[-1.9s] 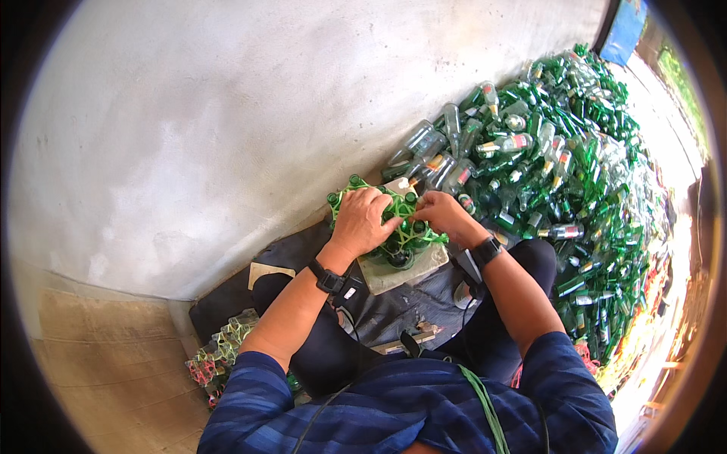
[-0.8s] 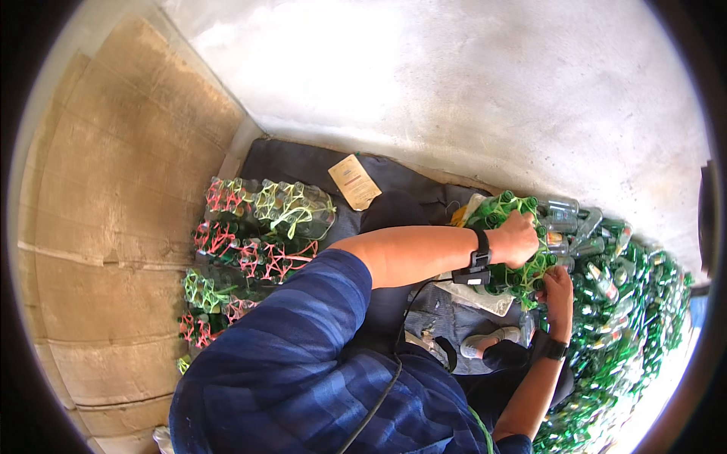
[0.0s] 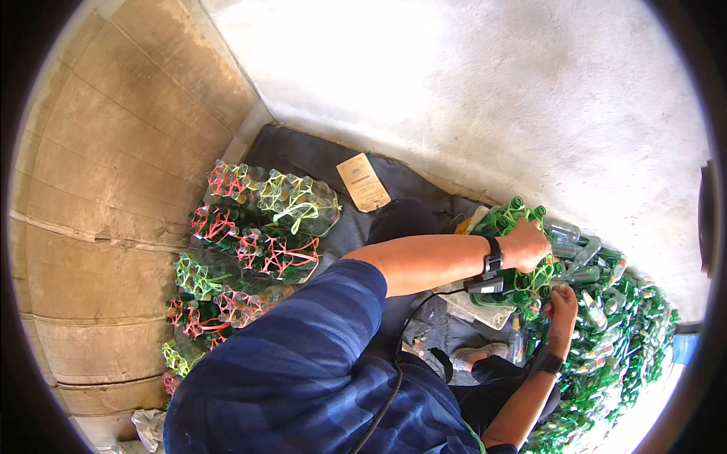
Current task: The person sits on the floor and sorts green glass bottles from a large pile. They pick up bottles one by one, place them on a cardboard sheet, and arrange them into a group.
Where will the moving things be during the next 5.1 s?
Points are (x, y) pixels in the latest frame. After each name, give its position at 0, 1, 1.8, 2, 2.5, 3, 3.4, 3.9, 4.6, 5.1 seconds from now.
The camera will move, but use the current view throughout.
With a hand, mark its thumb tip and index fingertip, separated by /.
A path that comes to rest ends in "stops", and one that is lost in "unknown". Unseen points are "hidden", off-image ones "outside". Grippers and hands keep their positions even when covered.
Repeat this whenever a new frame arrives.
bundle of green bottles tied with green string: (515, 255) (389, 140) (305, 136) (307, 141) (301, 145) (271, 143) stops
left hand: (526, 259)/(527, 256) (387, 112)/(395, 110) (297, 116)/(304, 110) (300, 121)/(307, 116) (290, 132)/(294, 124) (276, 127)/(281, 120) (392, 79)/(394, 78) (538, 215)/(535, 215) (588, 267)/(585, 267) (580, 262)/(579, 262)
right hand: (553, 291)/(553, 289) (537, 278)/(536, 277) (526, 289)/(526, 288) (523, 285)/(523, 284) (512, 280)/(513, 278) (507, 271)/(507, 270) (512, 283)/(510, 283) (511, 315)/(508, 314) (535, 307)/(520, 298) (514, 303)/(502, 288)

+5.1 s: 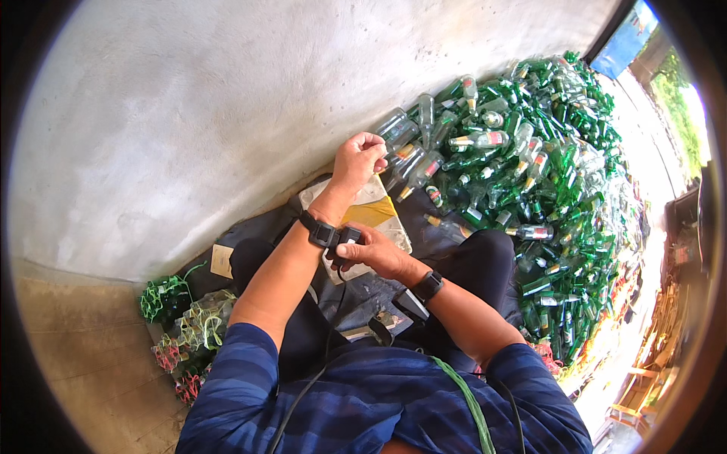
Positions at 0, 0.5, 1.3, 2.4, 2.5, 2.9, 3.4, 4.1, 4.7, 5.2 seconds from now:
clear glass bottle with gold neck: (451, 228) (451, 228) (451, 228) (451, 228) (451, 228) (451, 228) (454, 227) (483, 233) (466, 200) (365, 221)
left hand: (383, 145)/(384, 145) (293, 107)/(310, 107) (356, 197)/(355, 189) (349, 194)/(350, 184) (350, 195)/(351, 185) (338, 199)/(339, 189) (340, 207)/(338, 200) (334, 198)/(336, 198) (344, 181)/(344, 175) (340, 186)/(344, 180)
right hand: (339, 250)/(331, 244) (400, 229)/(399, 228) (402, 253)/(406, 246) (405, 256)/(408, 251) (412, 251)/(417, 250) (419, 229)/(419, 233) (427, 216)/(433, 215) (446, 217)/(445, 224) (483, 193)/(483, 190) (381, 204)/(384, 198)

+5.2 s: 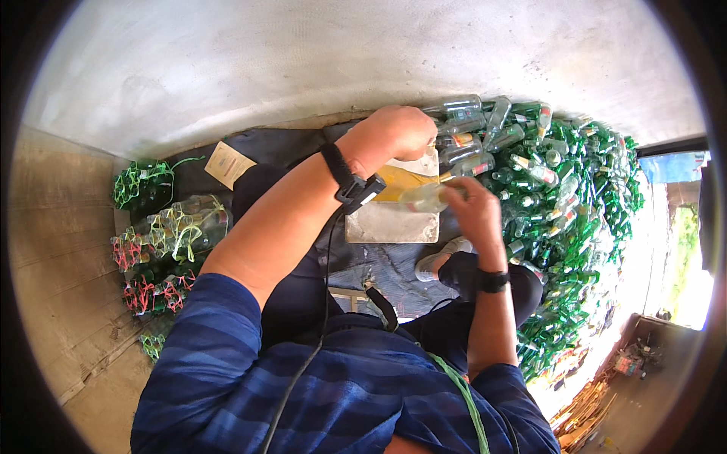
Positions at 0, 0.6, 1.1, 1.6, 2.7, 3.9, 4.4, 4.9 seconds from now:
clear glass bottle with gold neck: (426, 199) (407, 215) (402, 220) (410, 221) stops
left hand: (415, 147)/(418, 143) (422, 154)/(426, 148) (423, 156)/(426, 150) (426, 139)/(424, 137) (455, 136)/(453, 134) (454, 113)/(451, 112) (407, 143)/(419, 142) (410, 147)/(419, 144)
right hand: (450, 189)/(453, 184) (415, 210)/(424, 205) (409, 219)/(419, 213) (417, 232)/(430, 209) (384, 197)/(413, 193) (497, 167)/(495, 171) (491, 171)/(487, 179) (473, 183)/(473, 189)

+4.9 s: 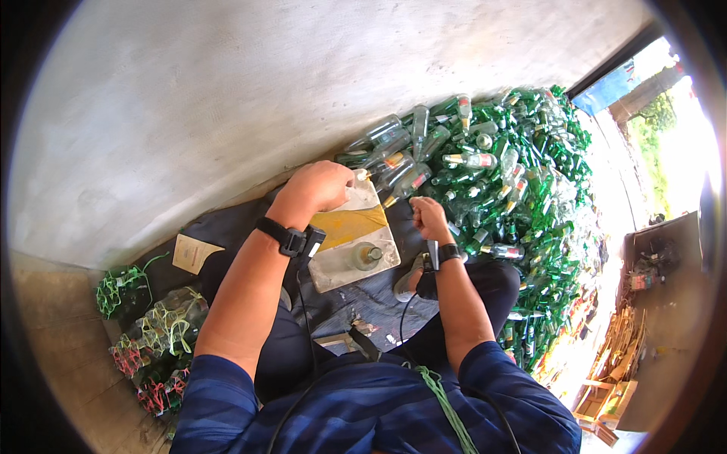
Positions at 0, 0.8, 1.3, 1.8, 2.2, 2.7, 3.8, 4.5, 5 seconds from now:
clear glass bottle with red label: (474, 160) (474, 160) (477, 156) (471, 154) (476, 155) (468, 157) (345, 226) (349, 227) (350, 229)
left hand: (339, 191)/(347, 185) (351, 200)/(351, 188) (347, 193)/(347, 182) (339, 193)/(338, 182) (341, 194)/(340, 184) (343, 192)/(345, 183) (335, 194)/(337, 186) (324, 186)/(324, 179) (318, 184)/(320, 175)
right hand: (413, 198)/(415, 203) (458, 175)/(460, 175) (434, 166)/(440, 158) (428, 158)/(434, 161) (448, 156)/(451, 159) (488, 141)/(489, 142) (361, 218)/(364, 213) (359, 227)/(359, 218) (360, 234)/(357, 221)

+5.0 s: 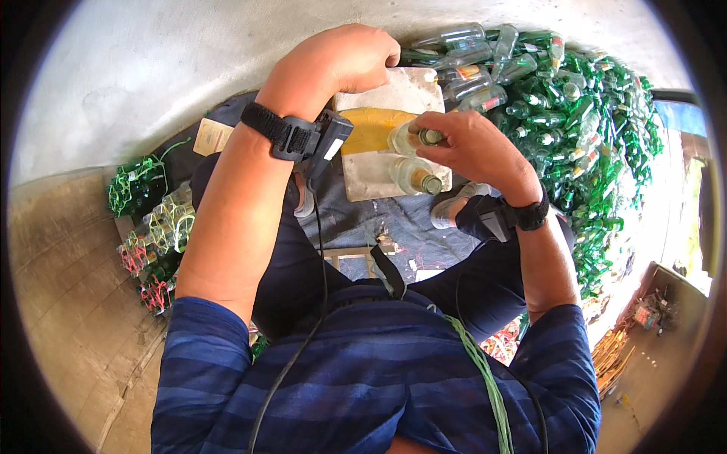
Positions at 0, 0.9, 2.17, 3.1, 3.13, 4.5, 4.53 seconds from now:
left hand: (378, 72)/(383, 61) (412, 130)/(436, 108) (411, 150)/(427, 135) (389, 116)/(403, 101) (391, 116)/(405, 100) (386, 103)/(395, 84) (386, 103)/(395, 84)
right hand: (421, 148)/(420, 130) (469, 190)/(447, 162) (415, 191)/(415, 183) (488, 144)/(484, 136) (494, 135)/(491, 128) (457, 130)/(453, 135) (456, 129)/(454, 134)

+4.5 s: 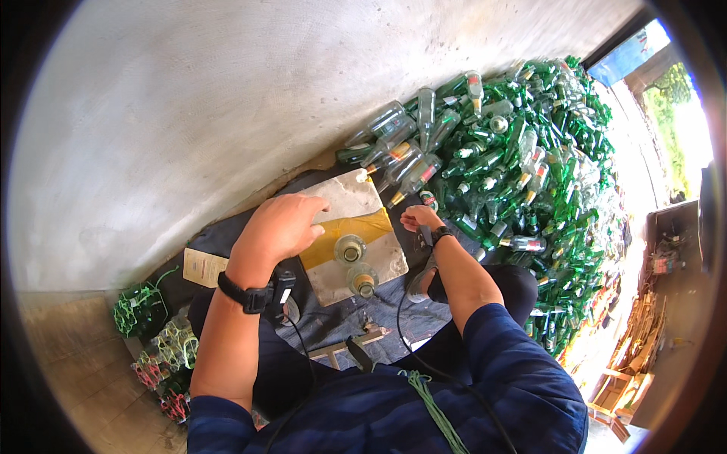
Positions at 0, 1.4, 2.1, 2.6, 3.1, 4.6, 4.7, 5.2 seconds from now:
clear glass bottle with red label and gold neck: (416, 178) (424, 176) (393, 162) (345, 219) (328, 224) (299, 250) (299, 250) (305, 247)
left hand: (317, 229)/(321, 208) (327, 224)/(327, 205) (328, 198)/(336, 184) (322, 201)/(326, 186) (327, 208)/(332, 193) (321, 209)/(331, 197) stops
right hand: (406, 209)/(405, 214) (405, 192)/(403, 202) (416, 183)/(424, 192) (395, 204)/(407, 191) (363, 198)/(372, 180) (344, 215)/(353, 201) stops

